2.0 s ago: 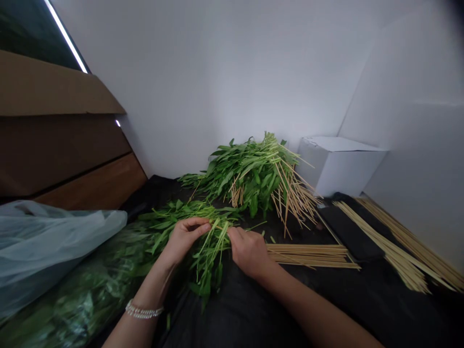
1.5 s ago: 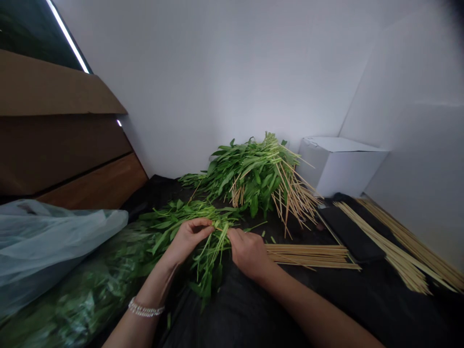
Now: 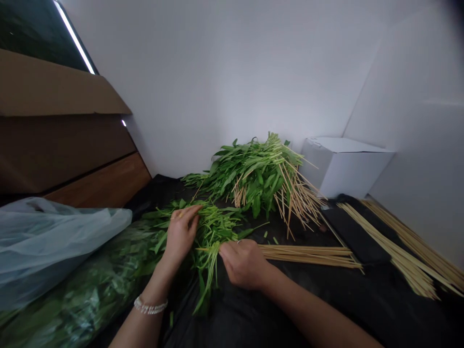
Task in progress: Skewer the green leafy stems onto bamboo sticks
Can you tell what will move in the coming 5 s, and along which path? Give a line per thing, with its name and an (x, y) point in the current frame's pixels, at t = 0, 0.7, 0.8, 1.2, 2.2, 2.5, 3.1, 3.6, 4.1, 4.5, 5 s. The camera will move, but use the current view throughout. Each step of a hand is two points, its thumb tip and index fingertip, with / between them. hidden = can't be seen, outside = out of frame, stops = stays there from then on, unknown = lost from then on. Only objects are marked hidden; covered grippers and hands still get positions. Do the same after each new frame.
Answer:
bamboo skewer with leafy greens: (215, 249) (215, 248) (215, 248) (222, 233) (227, 226) (227, 225) (227, 226) (226, 227) (226, 230) (225, 230) (213, 250)
leafy green stem: hidden hidden (193, 222) (202, 233) (206, 239) (208, 241) (208, 242) (208, 243) (209, 246) (209, 247) hidden
left hand: (200, 215)/(205, 208) (200, 221)/(204, 217) (198, 216)/(202, 212) (209, 218)/(208, 212) unknown
right hand: (224, 255)/(225, 261) (224, 253)/(225, 258) (224, 253)/(225, 258) (231, 240)/(230, 244) (236, 232)/(234, 235) (237, 232)/(234, 235) (237, 233)/(234, 236) (236, 234)/(233, 237) (236, 237)/(232, 239) (234, 236)/(232, 240) (225, 256)/(225, 261)

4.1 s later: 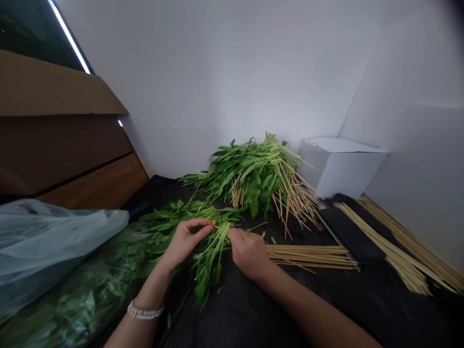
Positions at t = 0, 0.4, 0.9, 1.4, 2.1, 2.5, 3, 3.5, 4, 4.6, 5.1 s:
bamboo skewer with leafy greens: (224, 230) (223, 231) (210, 251) (210, 252) (219, 235) (224, 228) (225, 226) (225, 226) (225, 227) (224, 229) (198, 212)
leafy green stem: hidden hidden hidden (194, 226) (197, 233) (203, 242) (203, 243) (204, 243) (205, 245) (209, 248) hidden
left hand: (215, 227)/(214, 225) (215, 227)/(215, 228) (204, 220)/(209, 217) (196, 219)/(204, 215) (203, 218)/(203, 212) (211, 222)/(212, 217) (211, 222)/(211, 218) (212, 222)/(212, 219) (214, 224)/(214, 221) (221, 233)/(222, 226) (172, 207)/(171, 206)
right hand: (233, 237)/(230, 239) (232, 237)/(230, 241) (223, 256)/(223, 262) (223, 258)/(222, 262) (229, 242)/(227, 247) (234, 235)/(230, 238) (234, 233)/(231, 235) (234, 234)/(231, 235) (234, 234)/(230, 235) (232, 235)/(229, 236) (237, 226)/(236, 227)

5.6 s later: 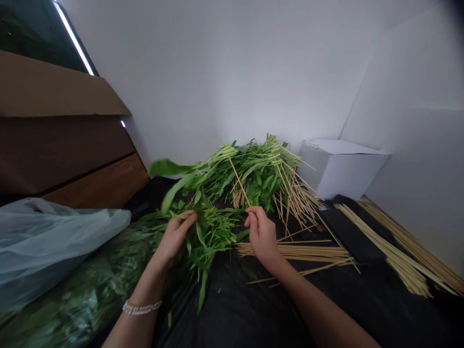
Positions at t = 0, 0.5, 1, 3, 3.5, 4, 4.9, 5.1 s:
bamboo skewer with leafy greens: (238, 179) (226, 191) (200, 189) (169, 164) (177, 175) (184, 184) (180, 181) (180, 181)
right hand: (252, 214)/(246, 214) (243, 222)/(237, 222) (233, 232)/(228, 218) (232, 243)/(223, 231) (233, 244)/(224, 232) (234, 244)/(225, 232) (258, 218)/(257, 223) (260, 228)/(258, 231)

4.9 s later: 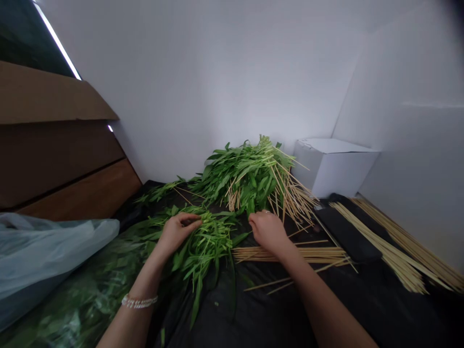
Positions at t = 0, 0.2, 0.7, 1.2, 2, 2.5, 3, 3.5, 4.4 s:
bamboo skewer with leafy greens: hidden hidden (244, 248) (224, 220) (225, 224) (224, 227) (224, 229) (224, 228) (236, 215)
leafy green stem: hidden hidden (187, 232) (187, 246) (198, 250) (190, 256) (198, 264) (198, 263) (239, 254)
left hand: (202, 221)/(200, 218) (204, 223)/(203, 222) (196, 213)/(197, 210) (206, 219)/(207, 215) (215, 223)/(215, 220) (214, 225)/(212, 223) (218, 228)/(217, 227) (219, 226)/(221, 228) (201, 213)/(205, 211)
right hand: (254, 222)/(253, 226) (256, 232)/(254, 235) (256, 252)/(252, 256) (238, 228)/(229, 222) (237, 232)/(228, 224) (235, 234)/(226, 227) (234, 237)/(226, 229) (235, 236)/(226, 228) (247, 224)/(239, 217)

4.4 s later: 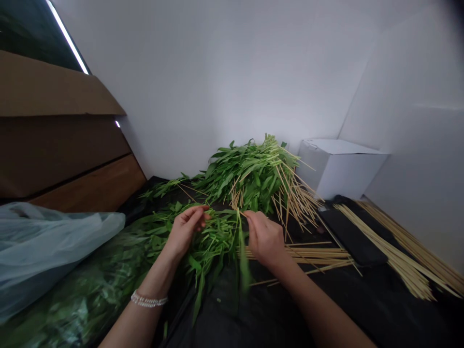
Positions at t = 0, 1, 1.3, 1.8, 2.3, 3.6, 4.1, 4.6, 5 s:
bamboo skewer with leafy greens: (240, 213) (231, 222) (230, 222) (229, 225) (229, 226) (230, 223) (229, 224) stops
leafy green stem: (243, 251) (224, 260) (221, 256) (220, 261) (222, 261) hidden hidden hidden hidden
leafy green stem: hidden (188, 226) (192, 259) (196, 263) (196, 266) hidden hidden hidden hidden
left hand: (206, 210)/(209, 209) (194, 207)/(195, 201) (213, 217)/(212, 213) (216, 221)/(216, 218) (219, 225)/(218, 222) (213, 220)/(212, 219) (218, 222)/(219, 218) (218, 222)/(219, 220) (221, 225)/(220, 224)
right hand: (251, 223)/(243, 215) (239, 230)/(233, 228) (239, 230)/(233, 224) (239, 231)/(231, 226) (238, 234)/(230, 227) (240, 230)/(233, 225) (239, 231)/(232, 225) (238, 232)/(231, 226) (237, 234)/(230, 229)

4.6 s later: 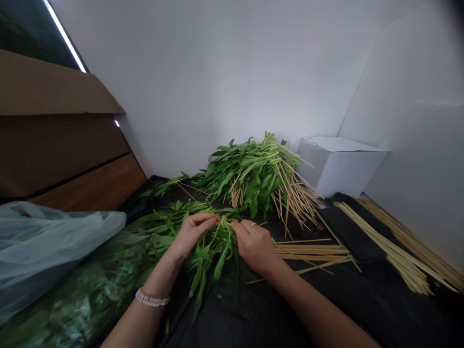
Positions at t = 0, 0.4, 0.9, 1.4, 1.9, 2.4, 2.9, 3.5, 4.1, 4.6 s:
left hand: (218, 220)/(219, 218) (222, 222)/(221, 222) (225, 229)/(225, 221) (224, 229)/(224, 226) (221, 223)/(220, 221) (220, 222)/(217, 222) (225, 228)/(222, 226) (202, 209)/(199, 219) (204, 219)/(206, 217) (209, 213)/(209, 208)
right hand: (238, 230)/(231, 224) (237, 232)/(231, 227) (235, 232)/(229, 227) (234, 233)/(229, 231) (236, 229)/(231, 226) (236, 231)/(230, 231) (234, 233)/(230, 233) (236, 230)/(234, 234) (235, 232)/(233, 236) (237, 229)/(232, 230)

